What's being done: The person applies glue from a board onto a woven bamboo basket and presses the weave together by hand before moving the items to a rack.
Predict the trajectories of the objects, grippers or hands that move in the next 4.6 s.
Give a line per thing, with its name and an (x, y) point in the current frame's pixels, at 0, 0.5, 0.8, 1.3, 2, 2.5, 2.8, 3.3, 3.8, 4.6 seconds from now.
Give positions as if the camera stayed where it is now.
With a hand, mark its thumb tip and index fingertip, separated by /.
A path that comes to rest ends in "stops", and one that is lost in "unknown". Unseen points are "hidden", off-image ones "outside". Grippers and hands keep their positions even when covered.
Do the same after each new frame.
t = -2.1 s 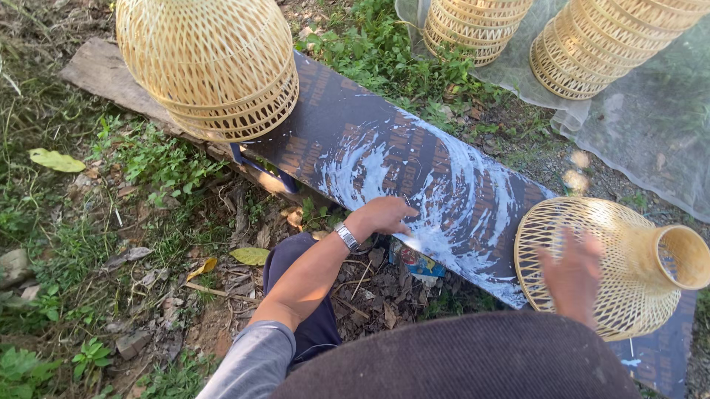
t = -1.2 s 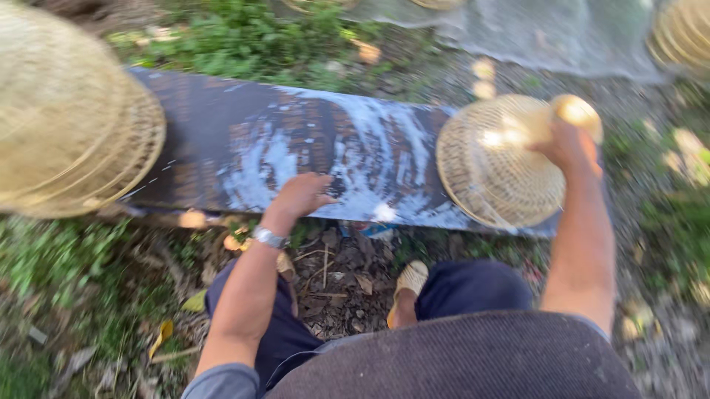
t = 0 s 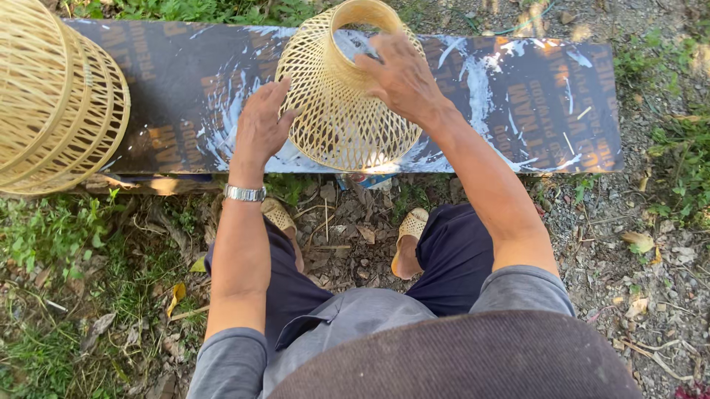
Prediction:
woven bamboo basket with narrow neck: (349, 89) (346, 88) (350, 87) (348, 86) (342, 74) (332, 73) (328, 79) (323, 85) (317, 91) (301, 90)
left hand: (296, 112)/(286, 80) (304, 105)/(297, 71) (319, 101)/(316, 66) (355, 95)/(360, 57) (307, 58)/(303, 56) (318, 74)/(312, 66) (324, 83)/(324, 73) (328, 86)/(325, 78) (328, 85)/(326, 79) (302, 80)/(299, 72)
right hand: (365, 91)/(363, 59) (370, 176)/(365, 143) (363, 172)/(363, 146) (369, 172)/(359, 149) (364, 152)/(388, 103) (354, 140)/(385, 94) (327, 133)/(358, 88) (349, 90)/(360, 54) (351, 31)/(346, 14) (343, 92)/(365, 61)

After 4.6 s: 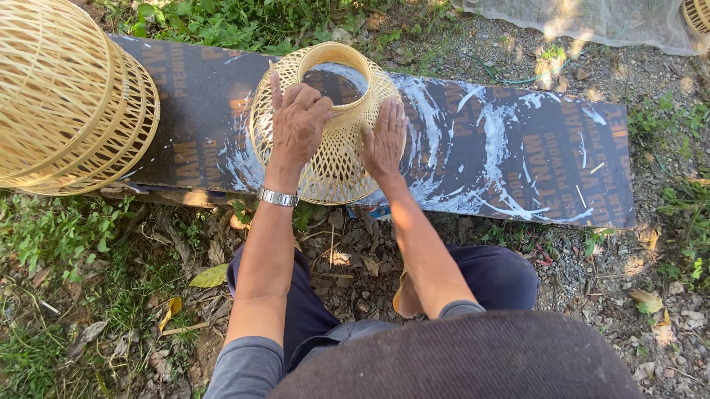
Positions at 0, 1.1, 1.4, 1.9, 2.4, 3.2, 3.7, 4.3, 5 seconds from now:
woven bamboo basket with narrow neck: (328, 122) (304, 119) (299, 121) (307, 123) (307, 120) (308, 124) (309, 122) (318, 119) (318, 120)
left hand: (331, 115)/(330, 107) (322, 101)/(322, 93) (324, 99)/(323, 98) (329, 108)/(331, 89) (317, 106)/(311, 106) (341, 103)/(329, 106) (318, 119)/(316, 99) (336, 110)/(334, 91) (332, 113)/(329, 100)
right hand: (365, 125)/(389, 99) (322, 152)/(340, 112) (356, 127)/(369, 101) (332, 154)/(346, 115) (317, 152)/(342, 110) (320, 167)/(341, 127) (304, 194)/(314, 157) (374, 183)/(380, 169) (380, 171)/(370, 162)

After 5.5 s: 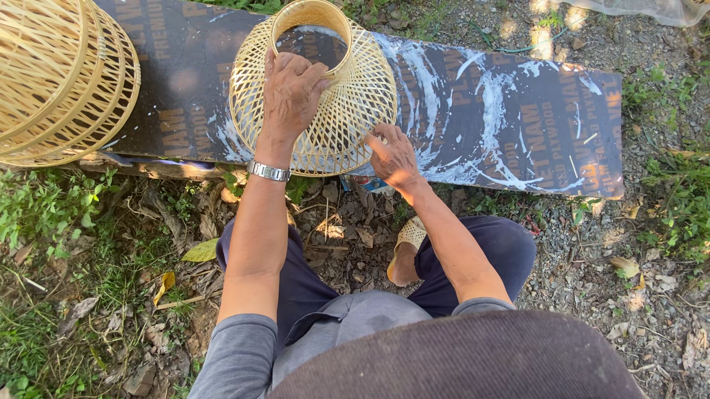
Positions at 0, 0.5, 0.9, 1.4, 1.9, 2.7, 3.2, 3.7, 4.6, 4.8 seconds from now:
woven bamboo basket with narrow neck: (313, 91) (307, 87) (307, 88) (306, 88) (303, 83) (303, 85) (301, 93) (308, 90) (309, 88) (297, 90)
left hand: (327, 84)/(325, 71) (328, 72)/(322, 68) (329, 74)/(323, 67) (331, 75)/(320, 71) (313, 68)/(308, 52) (312, 69)/(303, 71) (315, 79)/(304, 45) (314, 80)/(309, 69) (318, 77)/(311, 73) (341, 75)/(331, 53)
right hand: (381, 150)/(367, 139) (364, 161)/(359, 144) (362, 156)/(352, 143) (364, 153)/(351, 144) (354, 159)/(347, 144) (347, 156)/(341, 142) (394, 168)/(397, 152) (379, 152)/(372, 132) (384, 143)/(373, 125) (383, 148)/(382, 129)

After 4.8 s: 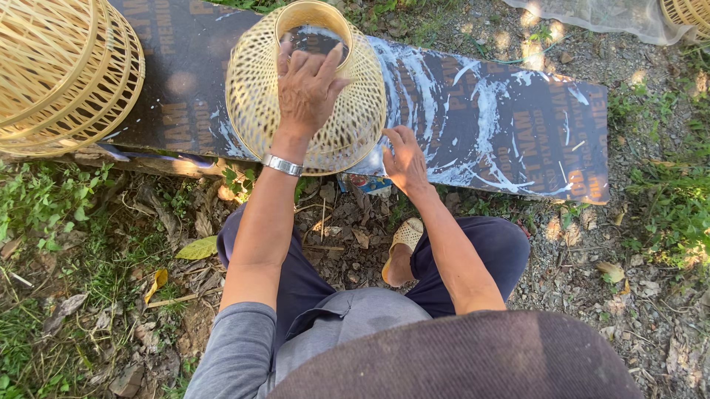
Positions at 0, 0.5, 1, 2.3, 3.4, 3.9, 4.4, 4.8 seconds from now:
woven bamboo basket with narrow neck: (306, 89) (310, 91) (312, 92) (309, 99) (308, 91) (320, 100) stops
left hand: (349, 76)/(341, 54) (328, 83)/(320, 69) (331, 84)/(320, 77) (330, 92)/(320, 74) (329, 73)/(323, 70) (311, 57)/(303, 52) (314, 64)/(307, 64) (317, 66)/(310, 63)
right hand: (388, 150)/(387, 131) (354, 163)/(350, 147) (358, 161)/(352, 150) (374, 158)/(365, 146) (366, 166)/(366, 154) (361, 158)/(356, 147) stops

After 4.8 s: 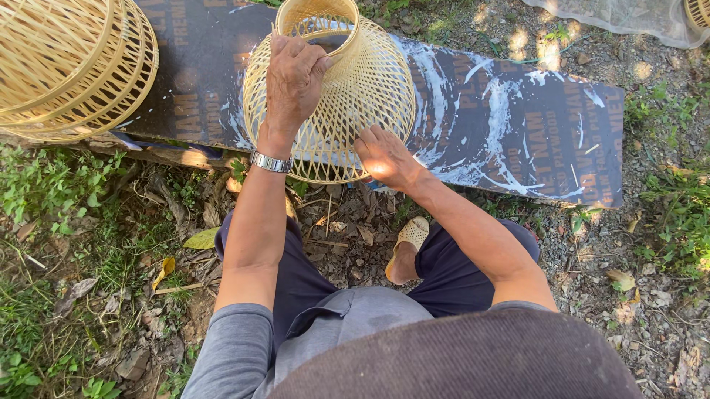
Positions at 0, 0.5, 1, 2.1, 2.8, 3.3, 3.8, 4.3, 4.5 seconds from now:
woven bamboo basket with narrow neck: (328, 91) (327, 87) (325, 93) (325, 95) (325, 91) (334, 89) (342, 95) (340, 113) (339, 114)
left hand: (331, 59)/(324, 56) (325, 48)/(315, 46) (326, 49)/(317, 48) (331, 57)/(322, 56) (318, 46)/(308, 50) (280, 30)/(274, 30) (294, 34)/(291, 33) (343, 58)/(334, 54) (343, 58)/(334, 56)
right hand: (369, 158)/(363, 147) (397, 151)/(411, 131) (365, 151)/(361, 142) (366, 160)/(358, 149) (384, 154)/(382, 137) (401, 158)/(419, 128) (412, 158)/(432, 129) (368, 178)/(366, 169) (370, 184)/(362, 175)

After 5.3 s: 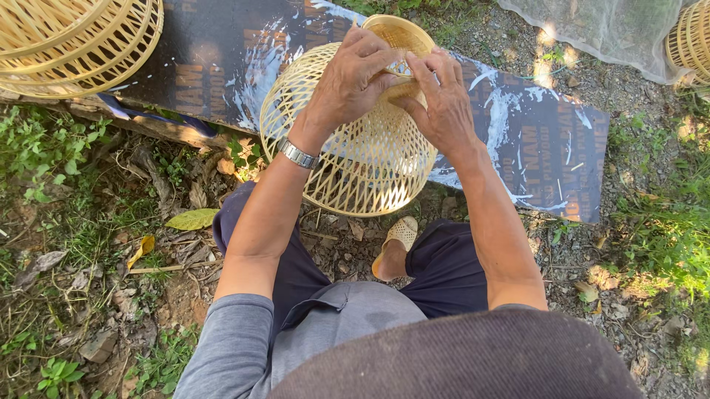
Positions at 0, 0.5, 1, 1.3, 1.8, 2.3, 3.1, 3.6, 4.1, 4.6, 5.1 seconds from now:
woven bamboo basket with narrow neck: (353, 120) (387, 78) (405, 62) stops
left hand: (396, 81)/(402, 51) (257, 33)/(205, 18) (318, 84)/(358, 68) (337, 97)/(366, 89) (353, 104)/(377, 91) (355, 113)/(374, 93) (358, 115)/(379, 89) (353, 110)/(370, 83) (353, 113)/(369, 87) (353, 111)/(370, 82) (354, 113)/(365, 82)
right hand: (398, 103)/(413, 59) (465, 72)/(478, 68) (492, 79)/(495, 83) (501, 86)/(526, 77) (411, 130)/(420, 121) (407, 130)/(417, 122) (408, 129)/(418, 123) (406, 132)/(416, 124) (406, 135)/(418, 116) stops

